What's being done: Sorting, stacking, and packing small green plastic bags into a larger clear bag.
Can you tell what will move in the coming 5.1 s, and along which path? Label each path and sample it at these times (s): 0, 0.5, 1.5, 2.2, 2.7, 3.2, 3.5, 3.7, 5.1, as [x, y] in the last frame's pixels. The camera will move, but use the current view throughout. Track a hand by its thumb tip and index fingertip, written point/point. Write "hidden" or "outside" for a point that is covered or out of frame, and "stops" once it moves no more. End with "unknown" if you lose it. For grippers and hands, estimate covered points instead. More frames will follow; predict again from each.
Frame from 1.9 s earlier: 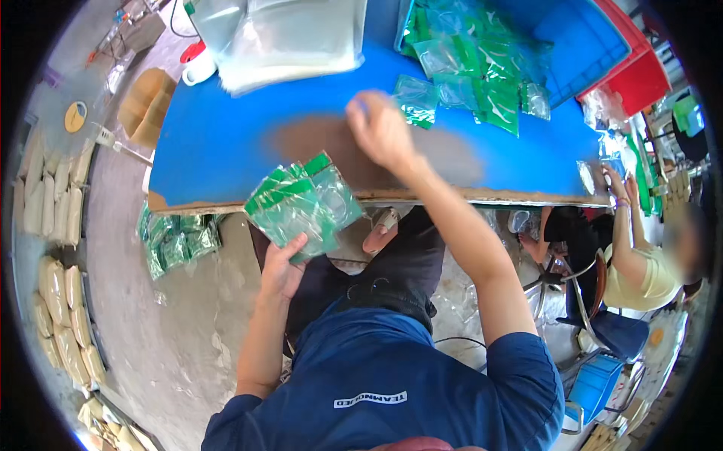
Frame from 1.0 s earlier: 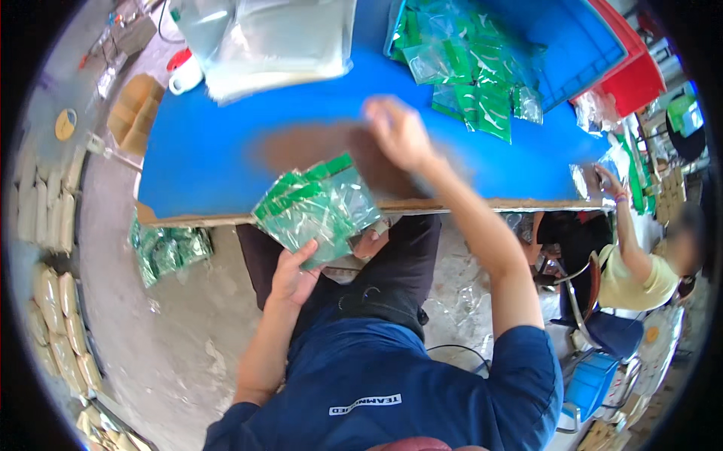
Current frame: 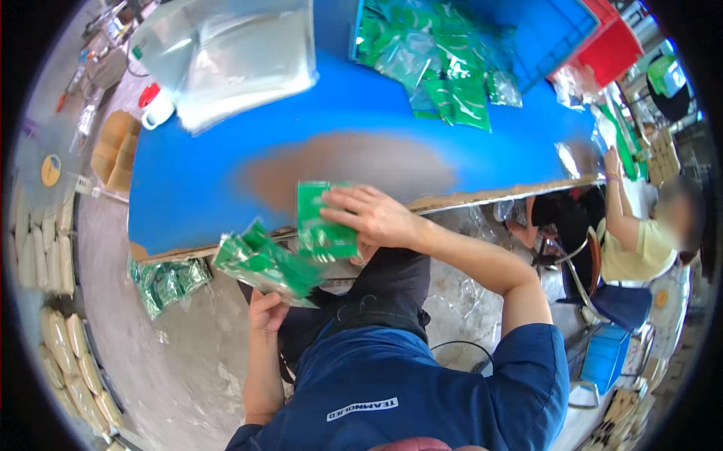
stack of small green bags: [267, 265] [304, 239] [275, 240] [273, 241] [281, 235] [285, 244] [287, 235] [301, 232] [274, 244]
small green and clear bag: hidden hidden hidden [357, 138] [301, 216] hidden hidden hidden hidden
small green and clear bag: hidden hidden [410, 60] [410, 60] [410, 60] [372, 95] [323, 200] [336, 208] hidden
left hand: [278, 297]/[275, 261] [305, 276]/[304, 247] [281, 265]/[280, 243] [275, 263]/[278, 242] [287, 266]/[287, 244] [290, 282]/[286, 251] [292, 269]/[289, 242] [298, 271]/[294, 245] [270, 283]/[282, 257]
right hand: [354, 248]/[327, 210] [420, 92]/[450, 70] [345, 165]/[337, 159] [371, 164]/[386, 148] [325, 219]/[317, 206] [352, 122]/[369, 105] [348, 208]/[331, 206] [385, 114]/[398, 93] [347, 166]/[350, 151]

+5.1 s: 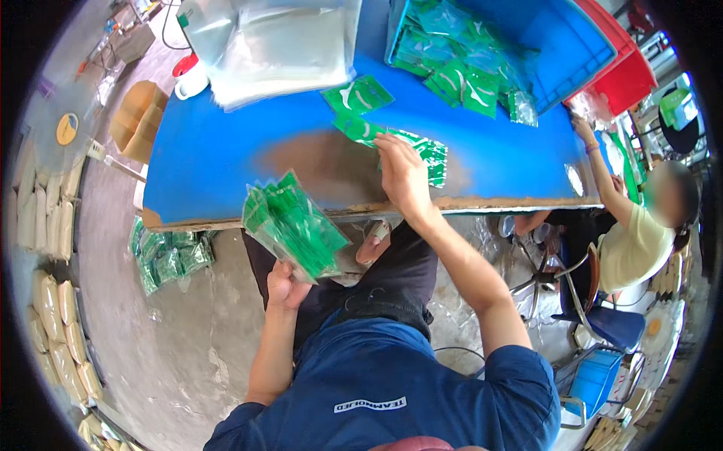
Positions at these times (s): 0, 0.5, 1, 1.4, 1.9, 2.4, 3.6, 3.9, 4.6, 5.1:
stack of small green bags: [293, 225] [284, 231] [258, 215] [257, 220] [291, 222] [283, 221] [343, 152] [362, 146] [365, 140] [395, 156]
small green and clear bag: [413, 157] [351, 184] hidden hidden hidden hidden hidden hidden hidden hidden
small green and clear bag: [357, 96] [357, 96] [356, 96] [328, 161] hidden hidden hidden hidden hidden hidden
small green and clear bag: [480, 92] [480, 92] [480, 92] [480, 92] [480, 92] [406, 168] hidden hidden hidden hidden
left hand: [284, 264]/[298, 240] [280, 271]/[294, 240] [255, 253]/[264, 226] [261, 256]/[266, 208] [275, 261]/[287, 232] [273, 260]/[278, 229] [352, 192]/[342, 159] [361, 192]/[359, 146] [374, 177]/[347, 113] [389, 188]/[377, 153]
right hand: [375, 158]/[379, 145] [339, 221]/[339, 197] [307, 134]/[334, 100] [347, 191]/[349, 182] [428, 96]/[459, 73] [380, 226]/[387, 167] [389, 160]/[390, 132] [367, 184]/[391, 130] [368, 185]/[386, 132] [407, 201]/[389, 152]

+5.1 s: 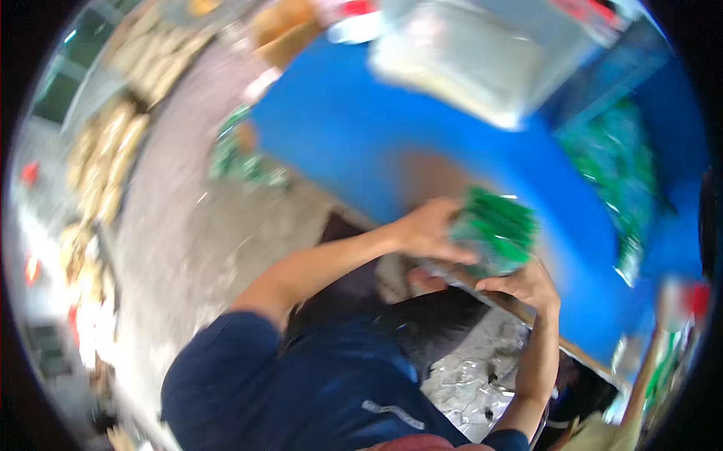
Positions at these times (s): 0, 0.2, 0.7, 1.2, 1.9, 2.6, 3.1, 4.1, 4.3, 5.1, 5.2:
stack of small green bags: [495, 231] [441, 224] [437, 210] [443, 181] [382, 236] [375, 237] [369, 231] [364, 221] stops
pile of small green bags: [612, 175] [612, 175] [594, 148] [572, 181] stops
left hand: [471, 261]/[481, 218] [435, 255]/[441, 220] [434, 253]/[437, 223] [430, 210]/[438, 185] [369, 256]/[381, 238] [352, 266]/[370, 244] [345, 266]/[364, 241] [344, 258]/[361, 231] stops
right hand: [478, 278]/[492, 222] [603, 120]/[622, 116] [588, 125]/[613, 127] [534, 165]/[570, 171] [443, 243]/[443, 220] [459, 202]/[483, 177] [453, 190]/[479, 163] [451, 219]/[469, 194] [531, 212]/[562, 203] [568, 216]/[572, 199] [573, 209]/[578, 191]

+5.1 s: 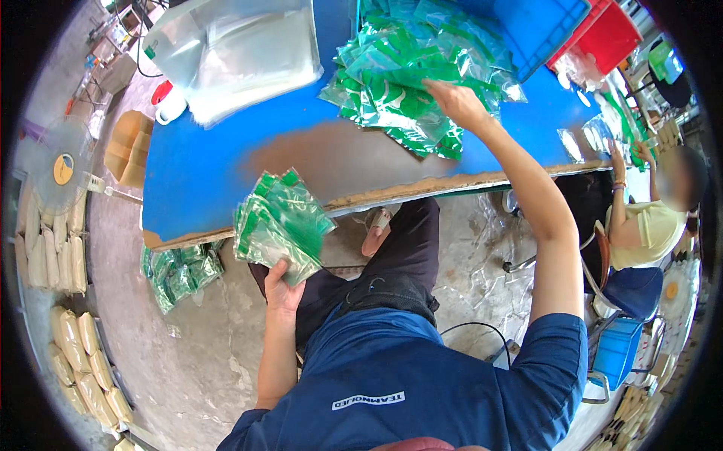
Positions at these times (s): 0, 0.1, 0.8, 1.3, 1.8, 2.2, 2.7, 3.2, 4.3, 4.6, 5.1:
stack of small green bags: [280, 225] [280, 224] [282, 226] [284, 223] [285, 224] [283, 229] [287, 224] [288, 150] [316, 150] [321, 147] [325, 162]
small green and clear bag: hidden hidden hidden [449, 75] [458, 51] hidden hidden hidden hidden hidden hidden
left hand: [282, 263]/[284, 238] [282, 263]/[284, 238] [284, 263]/[285, 239] [282, 262]/[286, 238] [284, 264]/[285, 239] [286, 265]/[288, 240] [287, 263]/[290, 238] [305, 195]/[280, 149] [314, 179]/[271, 132] [322, 182]/[285, 128] [337, 183]/[315, 137]
right hand: [431, 94]/[425, 80] [429, 85]/[421, 70] [452, 49]/[436, 52] [441, 85]/[464, 80] [459, 60]/[462, 59] [429, 88]/[446, 91] [423, 41]/[426, 56] [311, 196]/[324, 110] [338, 157]/[345, 119] [332, 161]/[338, 127] [329, 190]/[310, 123]

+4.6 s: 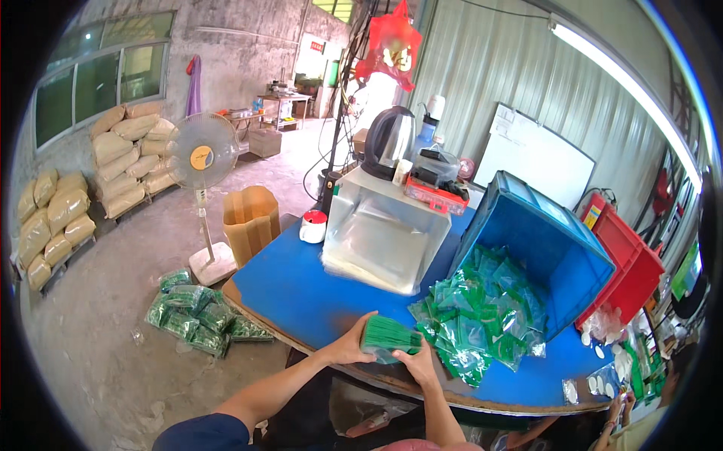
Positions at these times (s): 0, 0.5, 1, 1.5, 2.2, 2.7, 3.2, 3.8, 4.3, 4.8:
stack of small green bags: [391, 338] [390, 349] [389, 349] [409, 355] [399, 364] [393, 353] [442, 371] [459, 365] [428, 372] [442, 355]
large clear plastic bag: hidden hidden hidden hidden [359, 252] [362, 259] [408, 305] [391, 336] [404, 320] [459, 352]
left hand: [378, 360]/[377, 312] [387, 366]/[391, 330] [376, 330]/[376, 318] [399, 313]/[394, 306] [366, 253]/[363, 256] [368, 241]/[360, 241] [396, 319]/[382, 319] [422, 338]/[415, 330] [421, 338]/[423, 332] [446, 385]/[450, 378]
right hand: [392, 351]/[407, 332] [383, 366]/[399, 320] [381, 355]/[393, 337] [429, 352]/[419, 346] [426, 358]/[412, 355] [414, 346]/[398, 340] [457, 363]/[459, 357] [473, 355]/[471, 352] [438, 355]/[432, 354] [448, 339]/[442, 337]

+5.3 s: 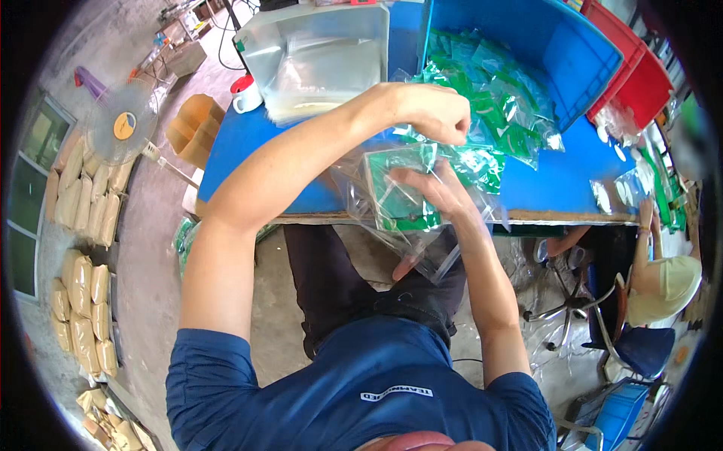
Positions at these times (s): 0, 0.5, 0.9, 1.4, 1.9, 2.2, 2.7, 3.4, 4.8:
stack of small green bags: [403, 188] [411, 210] [381, 206] [359, 179] [340, 182] [326, 180] [338, 167] [273, 140] [262, 150]
large clear plastic bag: [420, 203] [435, 224] [405, 222] [384, 196] [369, 207] [355, 206] [348, 207] [275, 175] [266, 178]
left hand: [462, 139]/[464, 131] [462, 133]/[456, 92] [334, 176]/[359, 174] [318, 174]/[335, 172] [302, 192]/[311, 188] [289, 183]/[295, 179] [356, 171]/[355, 143] [284, 157]/[289, 133] [351, 230]/[353, 222]
right hand: [404, 169]/[407, 149] [404, 182]/[398, 163] [384, 182]/[378, 186] [424, 155]/[374, 156] [372, 166]/[342, 177] [373, 168]/[354, 173] [365, 267]/[350, 262] [388, 165]/[415, 135] [390, 207]/[389, 181]

